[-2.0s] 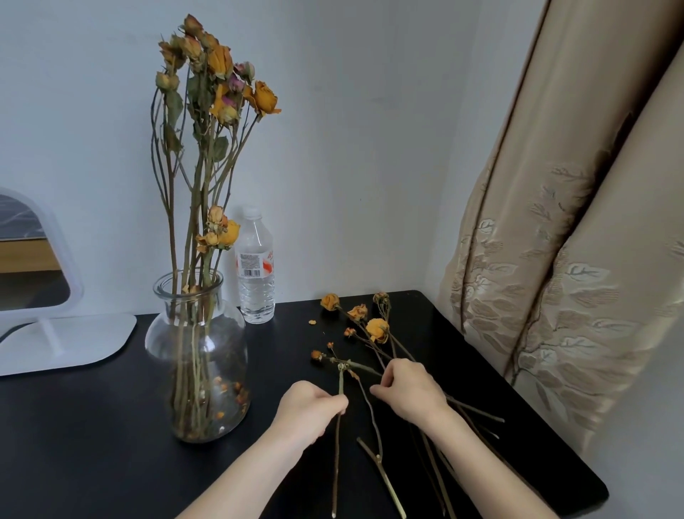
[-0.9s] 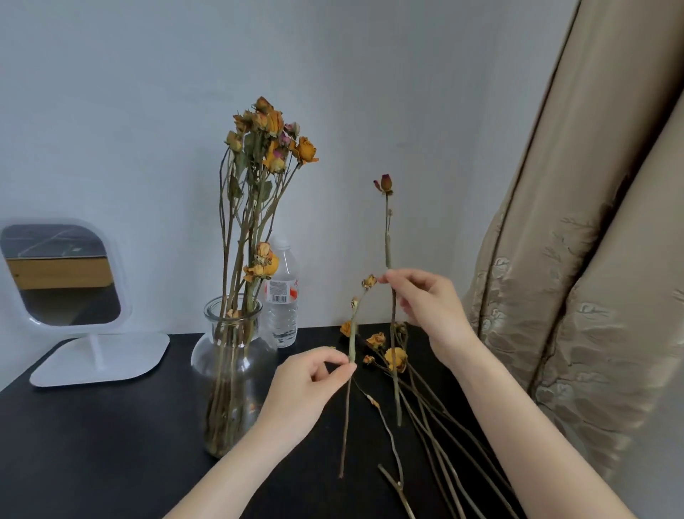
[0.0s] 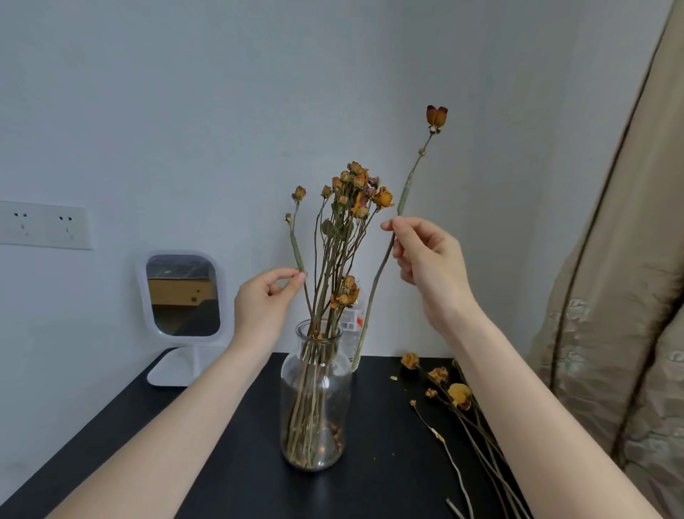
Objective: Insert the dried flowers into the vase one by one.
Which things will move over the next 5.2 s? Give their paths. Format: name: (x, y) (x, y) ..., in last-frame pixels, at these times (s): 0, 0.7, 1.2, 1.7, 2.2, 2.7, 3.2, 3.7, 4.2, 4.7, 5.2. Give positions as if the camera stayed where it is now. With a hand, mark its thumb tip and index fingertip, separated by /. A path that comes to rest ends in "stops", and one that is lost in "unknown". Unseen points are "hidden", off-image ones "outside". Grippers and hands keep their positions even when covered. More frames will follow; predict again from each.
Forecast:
small orange bud with green-wrapped stem: (302, 274) (315, 339) (309, 357) (309, 357) (309, 357) (309, 357) (309, 357) (309, 357) (309, 357) hidden hidden
dark red rosebud with green-wrapped stem: (394, 233) (385, 237) (380, 223) (341, 279) (330, 316) (318, 335) (316, 339) stops
left hand: (302, 270)/(304, 268) (315, 329)/(313, 323) (346, 357)/(318, 328) (342, 352)/(321, 327) (339, 352)/(318, 328) (339, 352)/(318, 329) (338, 353)/(319, 330) (338, 352)/(321, 330) stops
right hand: (396, 215)/(379, 224) (392, 221)/(373, 227) (384, 214)/(366, 221) (336, 271)/(331, 283) (330, 276)/(332, 293) (315, 301)/(319, 307) (312, 307)/(313, 314) (322, 309)/(318, 310) (328, 321)/(332, 319) (321, 314)/(325, 319) (325, 324)/(337, 331)

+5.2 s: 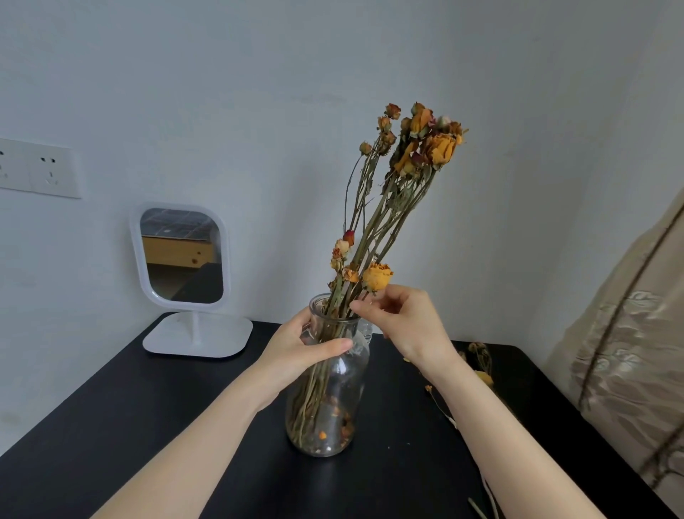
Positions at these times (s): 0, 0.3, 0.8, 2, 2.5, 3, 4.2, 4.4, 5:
forked stem with tiny bud: (486, 466) (486, 466) (486, 466) (486, 466) (500, 491) (477, 483) (448, 466) (444, 462) (443, 394)
long-stemmed pale yellow rose: hidden hidden hidden (514, 439) (514, 439) (523, 444) (522, 426) (517, 417) (503, 317)
left hand: (358, 339)/(346, 307) (355, 340)/(346, 310) (356, 339)/(346, 310) (445, 459)/(443, 470) (487, 465)/(469, 466) (460, 458)/(451, 470) (437, 434)/(443, 448) (436, 429)/(441, 442) (428, 404)/(438, 415)
right hand: (348, 301)/(362, 311) (347, 293)/(351, 299) (346, 303)/(345, 304) (493, 409)/(487, 407) (509, 468)/(520, 465) (517, 445)/(528, 446) (521, 420)/(513, 434) (516, 410)/(507, 427) (507, 314)/(491, 326)

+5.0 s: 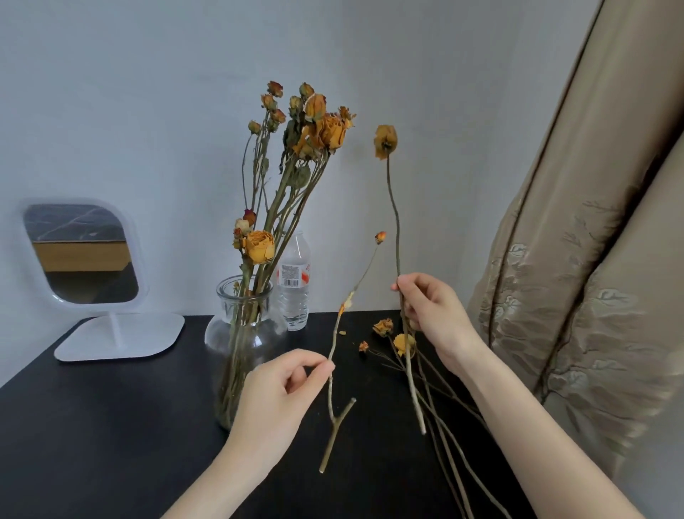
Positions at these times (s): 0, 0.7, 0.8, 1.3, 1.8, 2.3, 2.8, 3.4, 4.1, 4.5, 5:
forked stem with tiny bud: (332, 351) (141, 146) (168, 167) (223, 262) (234, 272) hidden hidden hidden hidden hidden hidden
long-stemmed pale yellow rose: (399, 278) (342, 234) (346, 234) (345, 230) (345, 226) (357, 167) (373, 96) (334, 173) (286, 211) (288, 220) (282, 243)
clear glass vase: (246, 356) (246, 356) (246, 356) (246, 356) (246, 356) (251, 362) (262, 369) stops
left hand: (330, 365)/(337, 372) (153, 164)/(163, 164) (177, 184)/(183, 182) (223, 260)/(229, 262) (231, 278)/(224, 268) (264, 322)/(245, 292) (288, 323)/(259, 291) (286, 322)/(259, 296) (285, 322)/(258, 297) (286, 323)/(261, 298) (264, 345)/(233, 321)
right hand: (402, 275)/(390, 288) (344, 236)/(331, 253) (348, 235)/(332, 252) (349, 236)/(333, 252) (348, 234)/(331, 248) (352, 188)/(332, 202) (331, 166)/(320, 179) (282, 210)/(281, 217) (277, 195)/(278, 218) (278, 207)/(277, 229) (323, 250)/(323, 251)

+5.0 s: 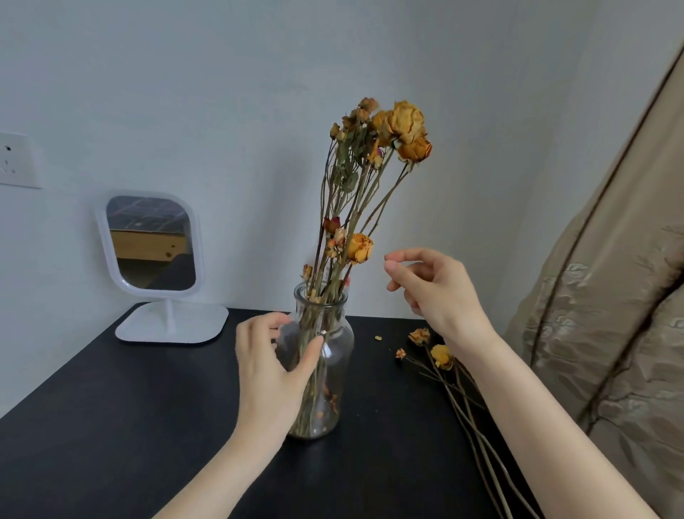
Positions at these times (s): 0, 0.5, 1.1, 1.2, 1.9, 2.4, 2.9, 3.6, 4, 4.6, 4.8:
bright yellow dried rose: (485, 409) (485, 409) (518, 421) (518, 419) (542, 396) (534, 383) (530, 322) (453, 271) (445, 265) (438, 251) (433, 251)
small orange rose on thin branching stem: (454, 387) (454, 387) (454, 387) (454, 387) (464, 405) (473, 396) (446, 345) (261, 151) (272, 138) (315, 272) (315, 283)
left hand: (321, 342)/(294, 317) (454, 441)/(449, 438) (477, 420)/(470, 426) (476, 415)/(471, 426) (471, 400)/(469, 402) (485, 387)/(470, 394) (450, 362)/(456, 368) (284, 201)/(288, 203) (283, 185)/(288, 189) (315, 278)/(313, 282) (315, 284)/(312, 289)
right hand: (387, 256)/(385, 257) (496, 380)/(493, 382) (503, 421)/(509, 426) (503, 419)/(508, 425) (520, 394)/(525, 403) (513, 381)/(516, 388) (498, 299)/(497, 305) (439, 249)/(428, 256) (434, 248)/(423, 251) (432, 241)/(417, 245) (427, 241)/(412, 247)

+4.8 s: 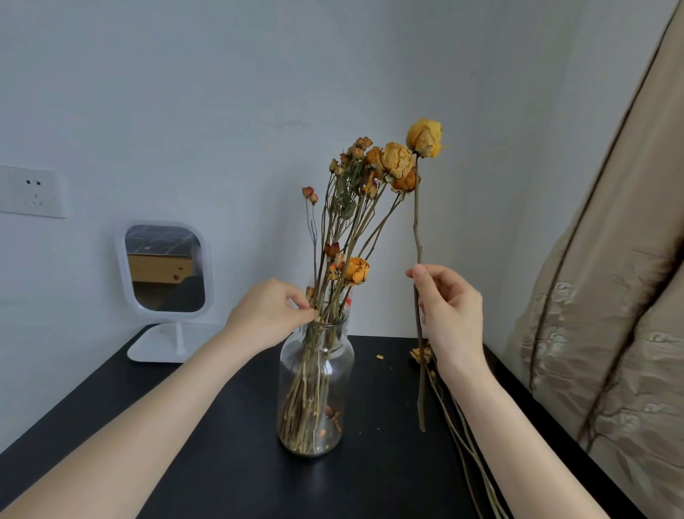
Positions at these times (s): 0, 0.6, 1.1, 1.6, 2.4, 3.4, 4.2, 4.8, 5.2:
bright yellow dried rose: (418, 274) (417, 259) (429, 207) (441, 181) (387, 245) (375, 262) (355, 304) (352, 313) (352, 313)
small orange rose on thin branching stem: (315, 304) (329, 340) stops
clear glass vase: (315, 384) (315, 384) (325, 389) (331, 390) (332, 391) (332, 392) (333, 390) stops
left hand: (317, 304)/(314, 309) (333, 343)/(324, 311) (356, 343)/(326, 307) (365, 339)/(327, 309) (365, 340)/(330, 311) (363, 340)/(327, 309) (364, 340)/(330, 313) (375, 415)/(366, 407) (445, 426)/(445, 435)
right hand: (418, 264)/(404, 269) (417, 255)/(400, 257) (423, 211)/(404, 217) (433, 189)/(413, 198) (385, 245)/(371, 252) (374, 239)/(372, 247) (357, 273)/(365, 286) (432, 329)/(429, 332) (479, 413)/(479, 414)

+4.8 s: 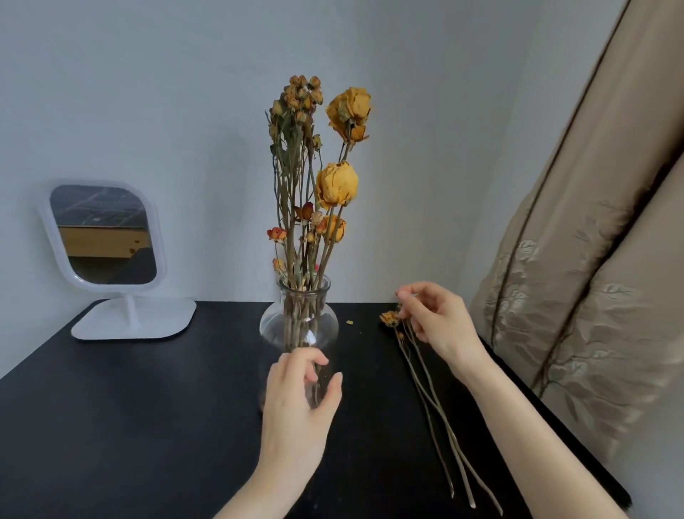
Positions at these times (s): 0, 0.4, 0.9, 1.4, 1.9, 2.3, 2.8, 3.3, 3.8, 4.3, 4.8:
withered tan rose on long stem: (436, 405) (436, 405) (430, 392) (423, 394) (417, 387) (425, 368) (404, 364) (279, 158) (256, 73) (291, 165) (263, 83)
thick stem with greenish-brown buds: (436, 398) (436, 398) (436, 398) (436, 386) (453, 385) (457, 350) (451, 324) (411, 301) (407, 297) (399, 300) (396, 301)
left hand: (342, 379)/(332, 371) (412, 385)/(412, 392) (424, 372)/(413, 378) (421, 370)/(409, 376) (420, 359)/(408, 371) (430, 338)/(433, 350) (412, 337)/(417, 342) (280, 169)/(293, 175) (258, 75)/(266, 83) (286, 166)/(289, 168) (264, 84)/(270, 88)
right hand: (399, 290)/(396, 294) (445, 370)/(444, 371) (437, 376)/(441, 380) (426, 375)/(433, 379) (431, 366)/(443, 378) (439, 325)/(442, 333) (437, 294)/(436, 303) (401, 273)/(402, 283) (397, 273)/(397, 283) (391, 279)/(389, 288) (389, 281)/(388, 289)

